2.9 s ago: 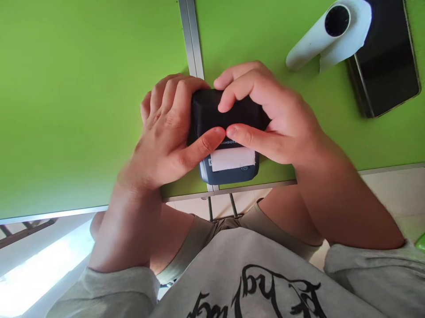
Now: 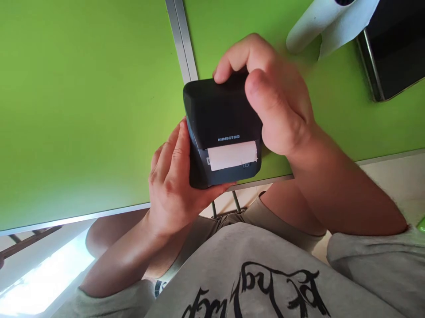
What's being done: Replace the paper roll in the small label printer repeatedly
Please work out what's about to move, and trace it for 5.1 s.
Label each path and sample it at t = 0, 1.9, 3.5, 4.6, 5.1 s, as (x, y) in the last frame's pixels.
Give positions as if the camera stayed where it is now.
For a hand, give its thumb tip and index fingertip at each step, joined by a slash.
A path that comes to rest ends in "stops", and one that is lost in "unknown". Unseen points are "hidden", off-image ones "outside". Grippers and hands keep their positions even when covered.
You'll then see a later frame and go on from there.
white paper roll with narrow core: hidden (230, 129) hidden (285, 80) (288, 83)
left hand: (234, 184)/(193, 114) (162, 130)/(158, 99) (182, 116)/(189, 104) (187, 110)/(193, 108) (186, 110)/(192, 108)

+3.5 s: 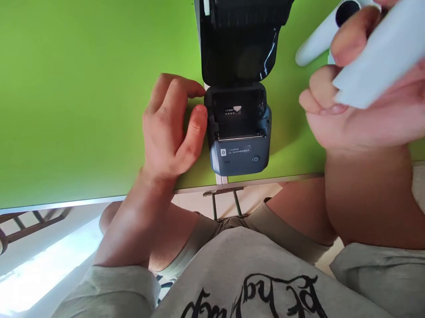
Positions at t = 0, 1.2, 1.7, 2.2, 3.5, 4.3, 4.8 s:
thin paper roll with wide black core: (327, 32) (327, 32) (327, 32) (339, 29) (236, 110) (230, 129) (237, 135)
white paper roll with narrow core: (382, 57) (294, 88) stops
left hand: (205, 108)/(208, 101) (209, 105)/(210, 106) (207, 105)/(210, 106) (206, 105)/(209, 106) (206, 110)/(210, 106) (236, 149)/(213, 73) (242, 153)/(204, 51)

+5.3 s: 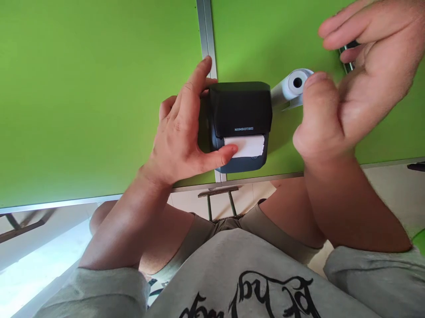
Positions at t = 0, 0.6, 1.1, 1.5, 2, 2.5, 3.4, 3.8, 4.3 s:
left hand: (246, 153)/(218, 62) (233, 128)/(238, 92) (233, 127)/(236, 92) (235, 129)/(235, 88) (230, 151)/(216, 94) (245, 186)/(215, 100) (241, 182)/(214, 115) (242, 184)/(215, 114) (239, 180)/(210, 117)
right hand: (312, 81)/(311, 43) (242, 120)/(258, 69) (245, 111)/(255, 77) (276, 107)/(275, 75) (262, 110)/(266, 81) (264, 112)/(268, 84) (252, 118)/(255, 86) (260, 120)/(257, 88) (240, 132)/(250, 103)

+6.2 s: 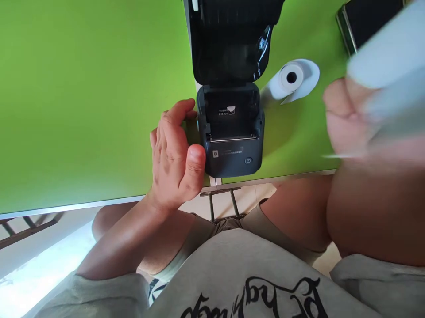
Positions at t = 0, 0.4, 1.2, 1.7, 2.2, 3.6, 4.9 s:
thin paper roll with wide black core: (313, 82) (389, 40) (331, 40) (343, 46) stops
white paper roll with narrow core: (290, 82) (290, 82) (290, 82) (290, 82) (286, 88) hidden (229, 132)

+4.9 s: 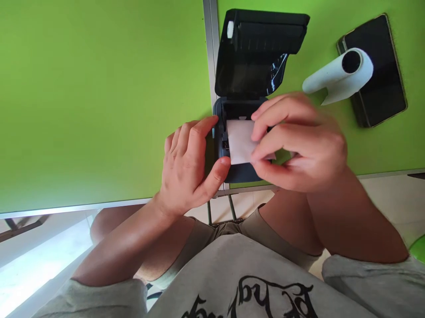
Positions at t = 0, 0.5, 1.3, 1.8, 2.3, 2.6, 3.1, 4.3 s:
left hand: (231, 165)/(221, 120) (243, 168)/(218, 122) (243, 176)/(214, 119) (242, 181)/(240, 129) (245, 178)/(240, 128) (251, 189)/(225, 110) (248, 192)/(222, 117) (248, 188)/(221, 117)
right hand: (250, 151)/(258, 161) (279, 130)/(280, 126) (302, 102)/(313, 79) (252, 144)/(256, 102) (252, 142)/(251, 106) (260, 128)/(249, 103) (265, 114)/(247, 102) (260, 111)/(248, 103)

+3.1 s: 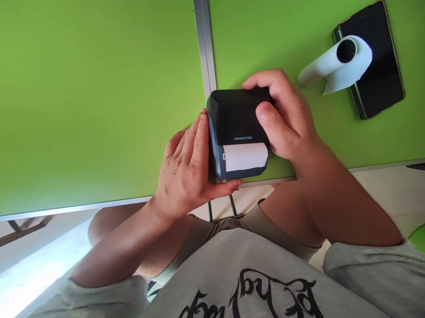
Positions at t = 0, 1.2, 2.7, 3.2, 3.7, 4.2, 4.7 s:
left hand: (244, 188)/(214, 114) (243, 184)/(213, 113) (240, 189)/(214, 121) (240, 188)/(214, 125) (219, 170)/(213, 129) (232, 165)/(212, 124) (226, 165)/(215, 124)

